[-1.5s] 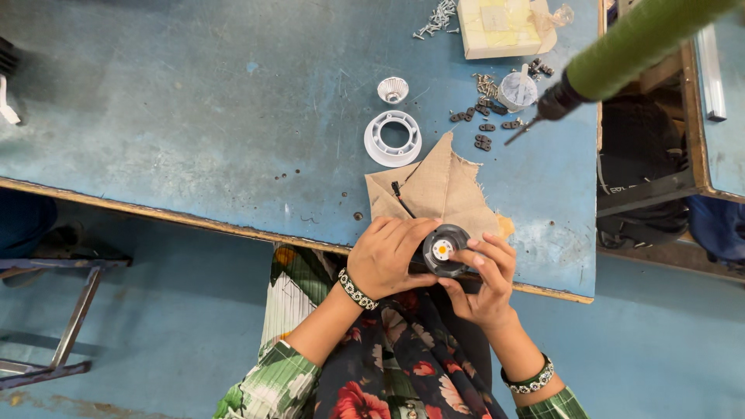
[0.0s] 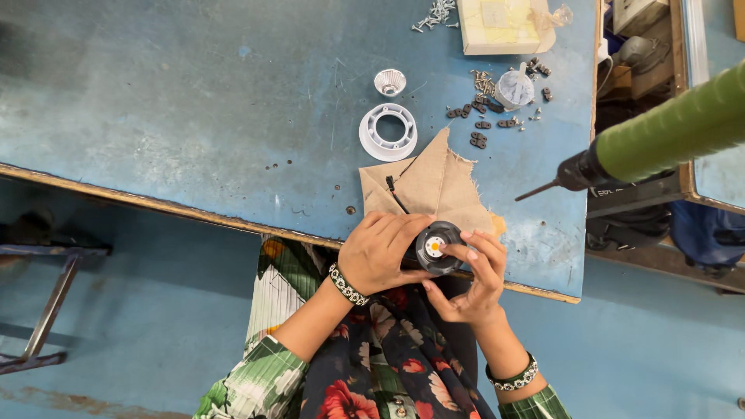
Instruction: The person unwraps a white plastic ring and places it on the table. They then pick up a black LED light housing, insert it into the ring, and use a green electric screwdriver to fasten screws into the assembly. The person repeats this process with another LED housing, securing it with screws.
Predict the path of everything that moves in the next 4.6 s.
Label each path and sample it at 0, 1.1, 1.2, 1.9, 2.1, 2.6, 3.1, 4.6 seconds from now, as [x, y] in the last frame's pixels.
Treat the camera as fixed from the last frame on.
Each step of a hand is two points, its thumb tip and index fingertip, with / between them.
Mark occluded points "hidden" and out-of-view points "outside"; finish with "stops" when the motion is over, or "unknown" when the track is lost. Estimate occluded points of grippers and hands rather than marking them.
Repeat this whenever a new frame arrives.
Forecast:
black round LED housing: [439, 248] [429, 220] [427, 221] [427, 229] [421, 228] [427, 227] [433, 230] [435, 229]
small silver reflector cup: [390, 81] [390, 81] [390, 81] [408, 111] [421, 184] [425, 222] stops
left hand: [434, 273]/[428, 214] [375, 176]/[360, 144] [381, 135]/[375, 110] [401, 105]/[413, 98] [411, 190]/[429, 167] [430, 239]/[441, 201] [430, 233]/[436, 204] [435, 242]/[447, 212]
right hand: [425, 275]/[468, 252] [409, 244]/[447, 192] [408, 246]/[446, 192] [408, 256]/[445, 198] [404, 256]/[442, 199] [399, 255]/[443, 203] [408, 259]/[455, 204] [413, 256]/[453, 210]

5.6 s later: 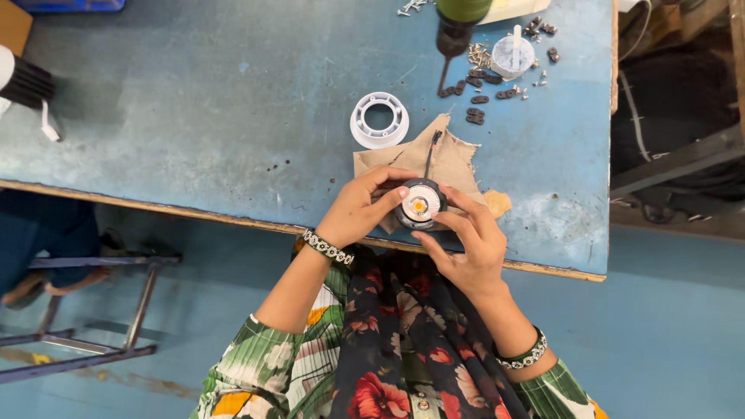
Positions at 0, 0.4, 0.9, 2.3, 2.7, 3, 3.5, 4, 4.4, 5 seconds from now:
black round LED housing: [420, 205] [424, 204] [425, 207] [416, 207] [413, 208] [411, 211] [409, 211] [413, 214] [406, 213] [406, 211]
small silver reflector cup: [420, 203] [425, 203] [425, 206] [416, 205] [415, 207] [412, 209] [412, 209] [416, 211] [408, 211] [408, 208]
left hand: [403, 192]/[414, 175] [411, 193]/[416, 181] [410, 196]/[418, 181] [406, 187]/[412, 181] [406, 185]/[409, 183] [406, 188]/[408, 183] [349, 262]/[353, 279] [363, 251]/[363, 243] [361, 248]/[360, 227] [362, 242]/[356, 224]
right hand: [416, 231]/[437, 212] [419, 230]/[438, 214] [422, 233]/[442, 216] [412, 233]/[435, 209] [407, 234]/[424, 218] [405, 231]/[421, 219] [429, 220]/[443, 200] [438, 221]/[451, 204] [424, 219]/[436, 200] [425, 217]/[439, 195]

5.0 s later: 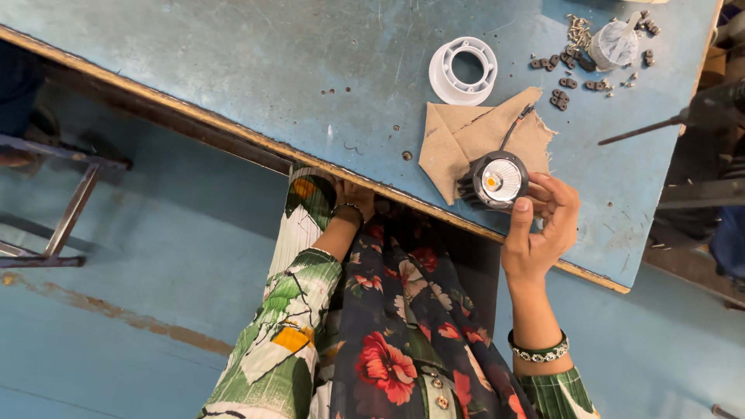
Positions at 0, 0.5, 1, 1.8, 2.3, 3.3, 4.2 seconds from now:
right hand: [523, 196]/[540, 177] [525, 195]/[542, 177] [479, 200]/[534, 154] [481, 214]/[534, 164] [467, 203]/[529, 155] [463, 200]/[525, 152] [464, 202]/[521, 152]

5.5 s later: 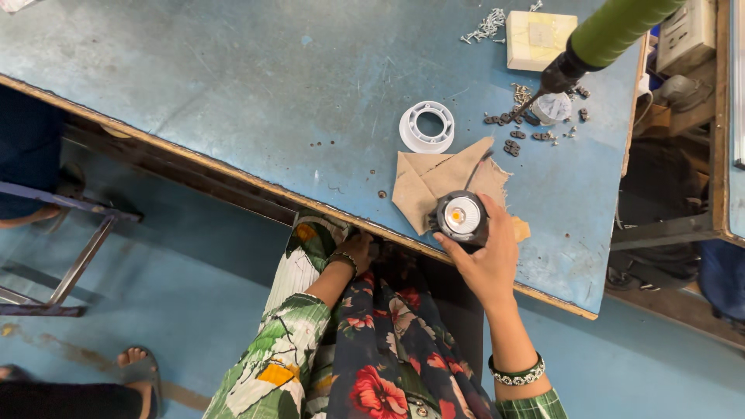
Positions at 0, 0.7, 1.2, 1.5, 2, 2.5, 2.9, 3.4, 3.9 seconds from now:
black round LED housing: [461, 218] [484, 210] [473, 217] [474, 218] [463, 223] stops
small silver reflector cup: [462, 215] [486, 205] [475, 217] [474, 217] [464, 222] stops
left hand: [369, 258]/[369, 234] [364, 255]/[365, 234] [372, 252]/[373, 237] [399, 287]/[398, 279] [468, 263]/[456, 186] [450, 217]/[458, 198] [451, 215]/[454, 199] [450, 215]/[453, 197] [450, 234]/[451, 198]
right hand: [439, 235]/[483, 194] [454, 223]/[502, 189] [447, 234]/[496, 199] [448, 233]/[495, 201] [440, 243]/[487, 210] [444, 246]/[484, 232] [444, 247]/[483, 235] [443, 246]/[483, 227] [443, 244]/[476, 210]

